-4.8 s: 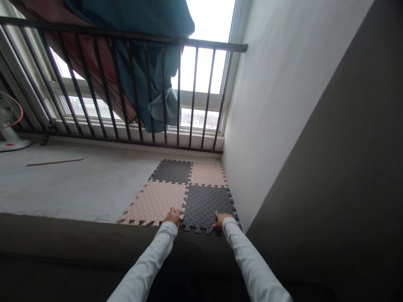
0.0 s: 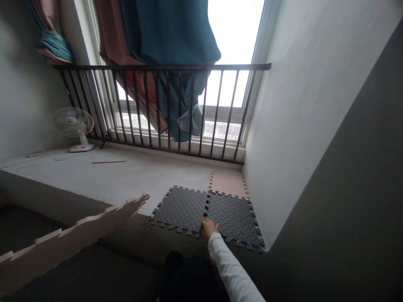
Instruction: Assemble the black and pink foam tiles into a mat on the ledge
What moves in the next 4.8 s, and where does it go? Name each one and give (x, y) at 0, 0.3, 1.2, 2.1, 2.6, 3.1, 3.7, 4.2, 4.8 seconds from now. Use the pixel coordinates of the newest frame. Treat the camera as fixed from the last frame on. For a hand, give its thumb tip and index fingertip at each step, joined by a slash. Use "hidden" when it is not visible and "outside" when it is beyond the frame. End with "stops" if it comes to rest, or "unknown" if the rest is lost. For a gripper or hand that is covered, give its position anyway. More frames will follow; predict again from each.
pink foam tile: hidden hidden (172, 204) (173, 208) (173, 207) (172, 207) (168, 205) (153, 202) (153, 204)
right hand: (202, 232)/(200, 225) (197, 231)/(196, 217) (238, 239)/(243, 234) stops

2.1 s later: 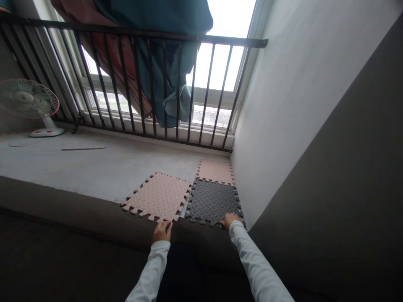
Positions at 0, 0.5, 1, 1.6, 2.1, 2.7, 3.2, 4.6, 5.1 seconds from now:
pink foam tile: (158, 196) (158, 196) (157, 195) (153, 193) (136, 191) (136, 193) (135, 193) (157, 180) (157, 180)
pink foam tile: (215, 171) (215, 171) (215, 171) (215, 171) (215, 171) (215, 171) (215, 171) hidden (199, 139)
left hand: (169, 224)/(172, 223) (167, 225)/(170, 222) (171, 220)/(170, 218) (162, 214)/(161, 213) (150, 207)/(148, 207) (148, 213)/(148, 214) (154, 209)/(154, 209) unknown

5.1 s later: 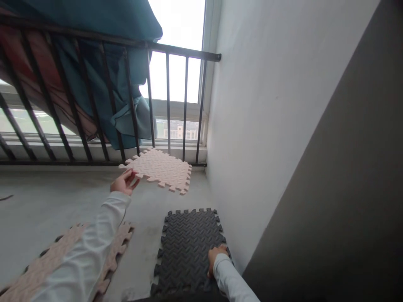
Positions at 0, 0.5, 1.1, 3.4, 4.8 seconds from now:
pink foam tile: (159, 169) (45, 288) (39, 296) hidden hidden
black foam tile: (191, 250) (193, 245) (194, 243) (42, 294) (46, 287)
left hand: (133, 173)/(133, 169) outside outside outside outside/(95, 296)
right hand: (210, 284)/(211, 252) (211, 275)/(212, 252) (211, 271)/(211, 250) unknown

